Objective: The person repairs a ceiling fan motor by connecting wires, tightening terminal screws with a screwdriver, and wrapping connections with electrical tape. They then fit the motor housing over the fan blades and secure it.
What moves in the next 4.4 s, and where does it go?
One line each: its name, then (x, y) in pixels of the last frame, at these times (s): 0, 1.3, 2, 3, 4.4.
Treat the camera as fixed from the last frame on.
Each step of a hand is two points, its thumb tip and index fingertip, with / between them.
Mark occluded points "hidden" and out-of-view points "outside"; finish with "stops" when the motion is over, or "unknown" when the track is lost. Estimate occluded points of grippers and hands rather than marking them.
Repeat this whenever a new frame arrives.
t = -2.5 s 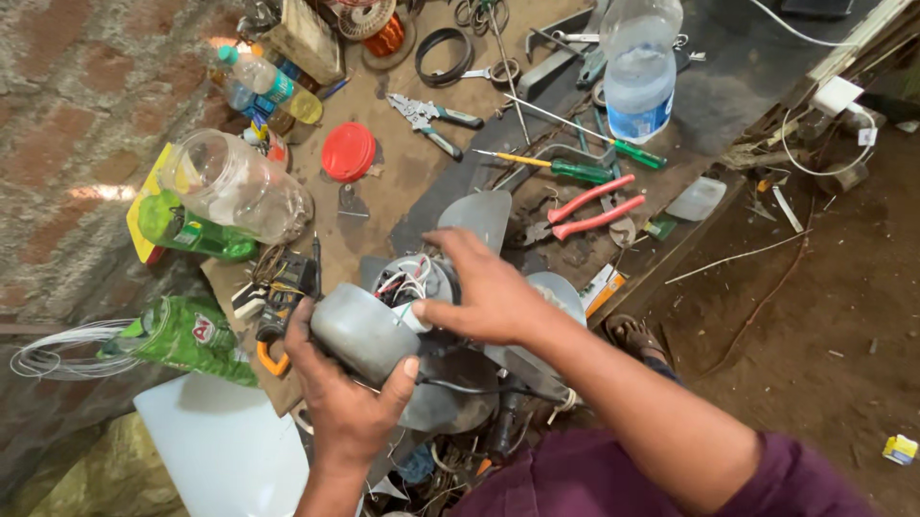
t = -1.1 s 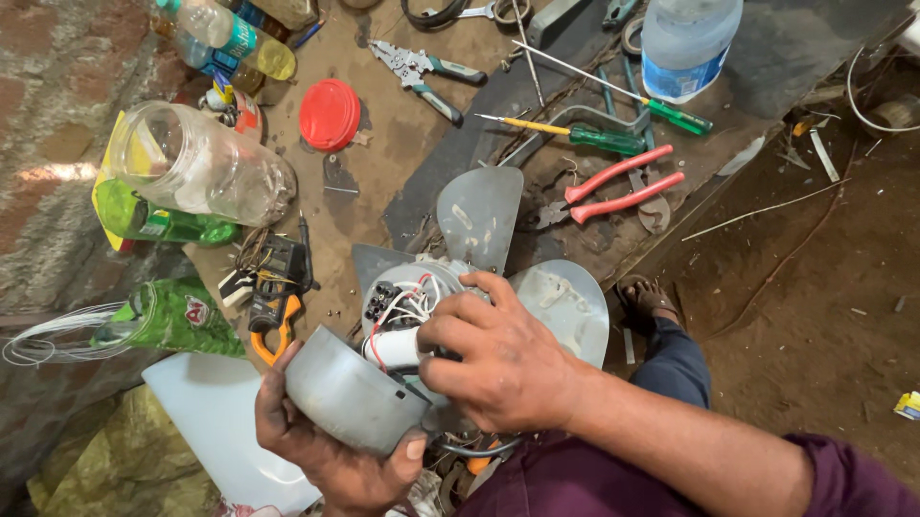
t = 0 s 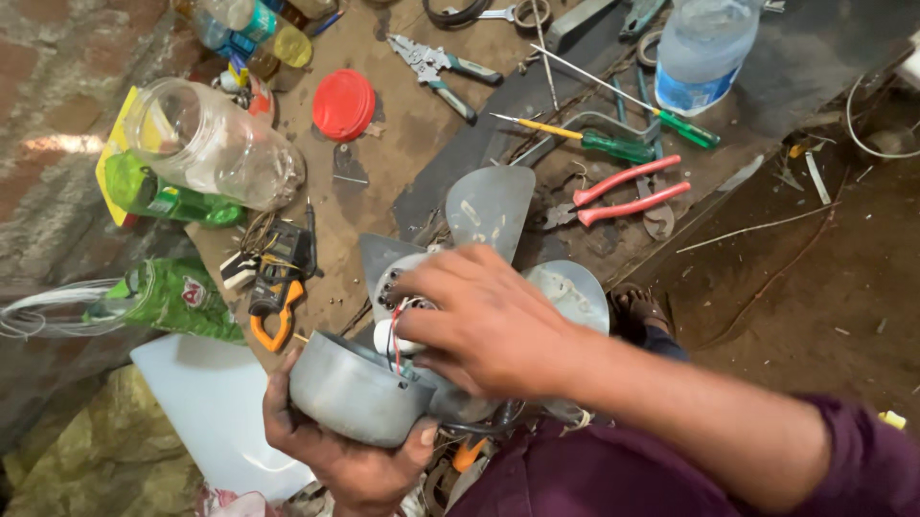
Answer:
grey dome-shaped motor cover: (359, 392) (470, 254) (449, 300) (441, 310) (430, 278)
grey fan motor with blades: (446, 316) (438, 321) (449, 339) (454, 324) (475, 297)
white cylindrical capacitor: (395, 336) (414, 320) hidden hidden hidden
left hand: (426, 429)/(275, 383) (435, 323)/(400, 266) (417, 314)/(399, 270) (439, 306)/(434, 271) (439, 332)/(414, 181)
right hand: (430, 373)/(412, 341) (517, 235)/(496, 248) (467, 286)/(468, 245) (464, 366)/(373, 289) (566, 300)/(557, 266)

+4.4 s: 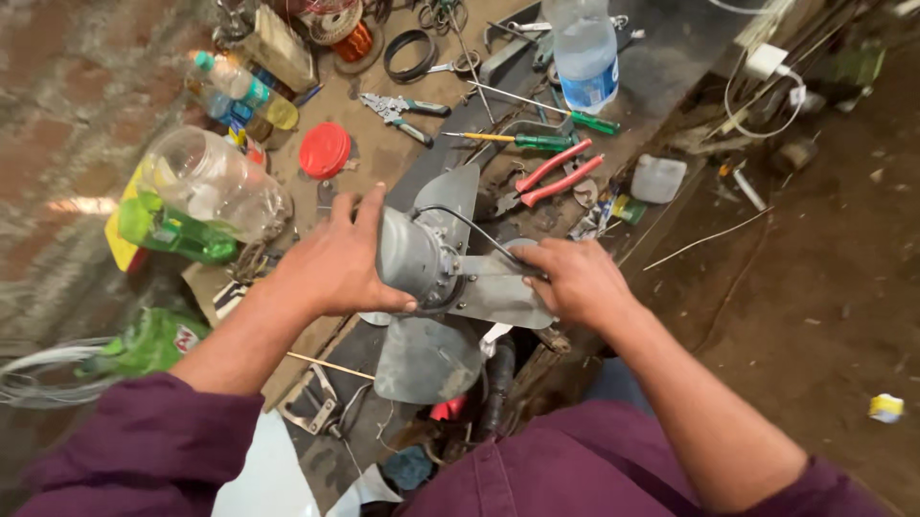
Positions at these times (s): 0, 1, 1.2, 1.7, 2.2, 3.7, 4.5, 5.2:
grey dome-shaped motor cover: (402, 258) (341, 219) (338, 229) (356, 247) (386, 256) (379, 259) (359, 264) (375, 270)
grey fan motor with blades: (446, 280) (439, 285) (434, 297) (420, 306) (434, 276) (430, 281) (419, 282) (427, 280)
left hand: (413, 305)/(385, 181) (349, 222)/(368, 182) (347, 227)/(367, 195) (364, 254)/(374, 193) (396, 288)/(359, 182) (384, 306)/(365, 199) (354, 317)/(373, 208) (346, 332)/(393, 238)
right hand: (529, 284)/(517, 255) (502, 272)/(498, 225) (450, 346)/(424, 265) (411, 349)/(387, 272) (450, 322)/(433, 275) (451, 299)/(457, 278) (441, 348)/(452, 312) (447, 346)/(452, 307)

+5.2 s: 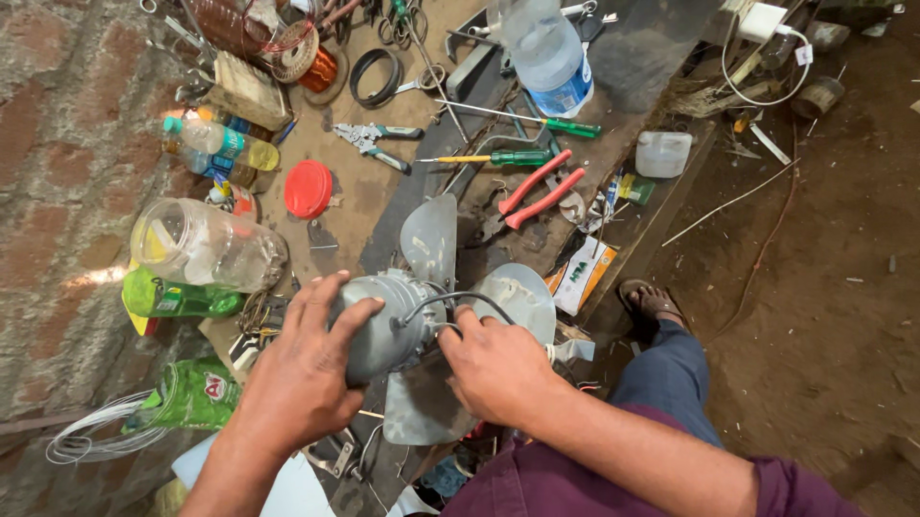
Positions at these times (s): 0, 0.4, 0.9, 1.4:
left hand: (353, 395)/(378, 295) (401, 382)/(364, 283) (391, 387)/(344, 283) (371, 404)/(361, 292)
right hand: (458, 385)/(455, 344) (464, 357)/(457, 340) (464, 367)/(452, 343) (461, 359)/(454, 341)

